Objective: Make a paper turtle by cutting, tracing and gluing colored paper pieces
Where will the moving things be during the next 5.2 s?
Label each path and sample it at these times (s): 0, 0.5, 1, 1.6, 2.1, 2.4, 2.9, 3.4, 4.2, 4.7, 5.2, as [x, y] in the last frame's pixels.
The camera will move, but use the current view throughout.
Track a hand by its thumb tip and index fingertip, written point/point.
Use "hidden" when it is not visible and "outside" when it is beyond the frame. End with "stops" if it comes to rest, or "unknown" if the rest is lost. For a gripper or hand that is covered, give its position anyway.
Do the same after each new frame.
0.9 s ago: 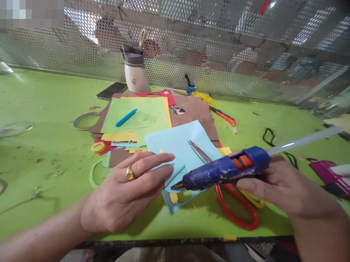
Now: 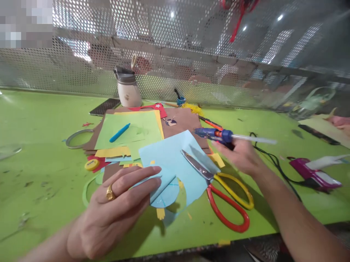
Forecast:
blue hot glue gun: [215, 135] [197, 134] [201, 141] stops
blue paper turtle: [164, 190] [159, 193] [164, 195] [162, 194] [164, 197] [165, 194] [163, 197] [163, 201] [162, 187] [159, 183] [161, 167]
left hand: [138, 194]/[158, 185] [133, 195]/[152, 188] [140, 197]/[161, 198] [142, 194]/[163, 195] [149, 197]/[173, 197] [153, 194]/[174, 195] [159, 197]/[171, 205] [164, 197]/[170, 208] [166, 193]/[167, 173] [149, 181]/[154, 185] [141, 160]/[154, 166]
right hand: [214, 143]/[211, 141] [200, 138]/[198, 132] [198, 159]/[188, 149] [175, 201]/[171, 200] [178, 199]/[170, 207] [172, 202]/[167, 188] [170, 199]/[163, 197] [165, 198]/[162, 202] [175, 181]/[176, 187] [177, 188]/[168, 178] [182, 179]/[169, 177]

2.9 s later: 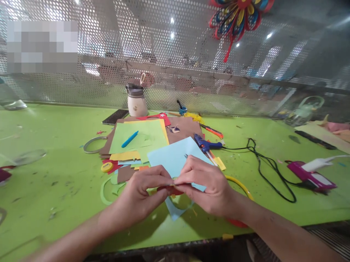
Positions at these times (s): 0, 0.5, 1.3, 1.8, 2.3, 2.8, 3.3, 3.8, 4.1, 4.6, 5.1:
blue paper turtle: [173, 188] [174, 191] [172, 181] [170, 178] [171, 164] [168, 164] [176, 176] [175, 174] [173, 175] stops
left hand: [170, 189]/[180, 195] [174, 189]/[179, 199] [175, 186]/[176, 171] [161, 177]/[165, 181] [155, 158]/[165, 164] [166, 162]/[158, 155] [177, 166]/[169, 167] [176, 168]/[171, 170] [173, 168]/[169, 170] [171, 167]/[165, 172] [172, 169]/[174, 170]
right hand: [179, 188]/[174, 186] [176, 188]/[174, 191] [183, 176]/[184, 181] [184, 183]/[177, 173] [189, 174]/[179, 171] [187, 189]/[172, 175] [179, 166]/[181, 171] [182, 164]/[183, 170] [183, 164]/[183, 174] [180, 167]/[182, 177] [179, 170]/[182, 179]

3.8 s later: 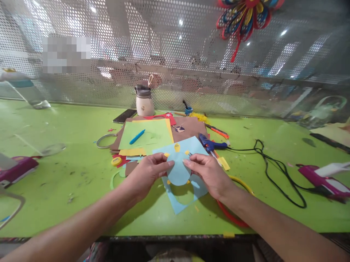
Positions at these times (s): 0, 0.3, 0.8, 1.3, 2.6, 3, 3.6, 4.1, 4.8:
blue paper turtle: [178, 169] [176, 170] [175, 171] [175, 172] [172, 171] [172, 171] [171, 170] [168, 167] [166, 163]
left hand: [179, 163]/[175, 166] [176, 163]/[173, 166] [175, 162]/[169, 167] [175, 164]/[177, 166] [175, 165]/[178, 169] [173, 163]/[179, 166] [174, 165]/[180, 163] [172, 161]/[177, 160] [169, 156]/[174, 157]
right hand: [185, 160]/[185, 166] [186, 161]/[186, 170] [183, 163]/[185, 172] [182, 166]/[184, 174] [179, 168]/[183, 179] [181, 164]/[182, 178] [184, 161]/[184, 174] [210, 142]/[208, 142] [211, 140]/[211, 137]

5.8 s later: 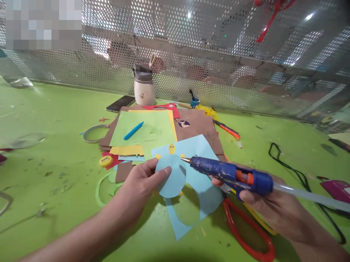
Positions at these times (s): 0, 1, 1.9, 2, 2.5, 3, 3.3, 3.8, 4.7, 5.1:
blue hot glue gun: [231, 175] [224, 176] [225, 176] [225, 176] [225, 176] [226, 176] [226, 177] stops
right hand: [236, 194]/[224, 181] [229, 195]/[221, 171] [229, 196]/[222, 171] [229, 195]/[223, 172] [230, 196]/[224, 173] [231, 196]/[223, 172] [231, 197]/[225, 173] [232, 200]/[225, 173] [230, 196]/[224, 191] [231, 196]/[229, 198]

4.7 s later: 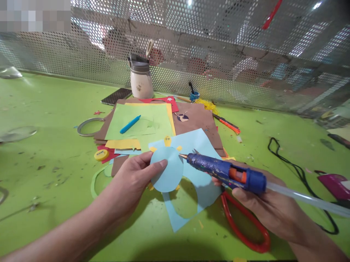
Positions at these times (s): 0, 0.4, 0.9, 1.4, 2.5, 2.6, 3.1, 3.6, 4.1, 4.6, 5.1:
blue hot glue gun: [226, 172] [226, 172] [226, 175] [230, 180] [226, 175] [226, 176] [228, 173] [226, 173] [220, 179] [218, 185] [248, 155]
blue paper turtle: [166, 170] [166, 169] [164, 167] [163, 165] [166, 169] [166, 169] [168, 171] [173, 180] [175, 186] [176, 190] [180, 188]
left hand: [170, 161]/[178, 160] [171, 161]/[176, 160] [171, 160]/[174, 158] [167, 155]/[173, 157] [171, 161]/[173, 162] [171, 161]/[173, 161] [173, 163]/[178, 163] [178, 171]/[186, 171] [183, 175]/[184, 184] [181, 182]/[180, 188] [187, 180]/[184, 187]
right hand: [228, 190]/[222, 185] [229, 190]/[227, 192] [229, 193]/[225, 189] [236, 199]/[226, 175] [231, 195]/[223, 183] [231, 196]/[223, 185] [232, 194]/[224, 176] [231, 197]/[222, 176] [222, 198]/[216, 191] [220, 204]/[213, 192] [229, 166]/[223, 162]

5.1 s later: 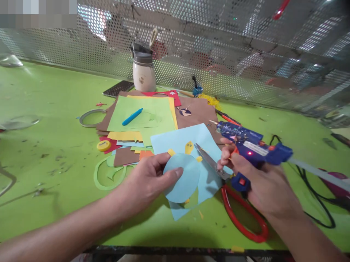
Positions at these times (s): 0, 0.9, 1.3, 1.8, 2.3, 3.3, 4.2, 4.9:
blue hot glue gun: [252, 148] [220, 144] [227, 141] [233, 168] [220, 167] [221, 164] [218, 169] [220, 165]
blue paper turtle: [182, 178] [187, 170] [184, 165] [179, 165] [180, 168] stops
left hand: [189, 170]/[186, 178] [191, 170]/[191, 170] [186, 165]/[187, 170] [182, 165]/[181, 170] [182, 166]/[181, 174] [183, 168]/[182, 175] [182, 168]/[177, 177] [183, 167]/[178, 175]
right hand: [231, 158]/[225, 155] [200, 158]/[200, 147] [211, 148]/[208, 151] [219, 189]/[216, 183] [212, 187]/[208, 176] [209, 181]/[210, 178] [207, 185]/[214, 186] [208, 176]/[210, 177]

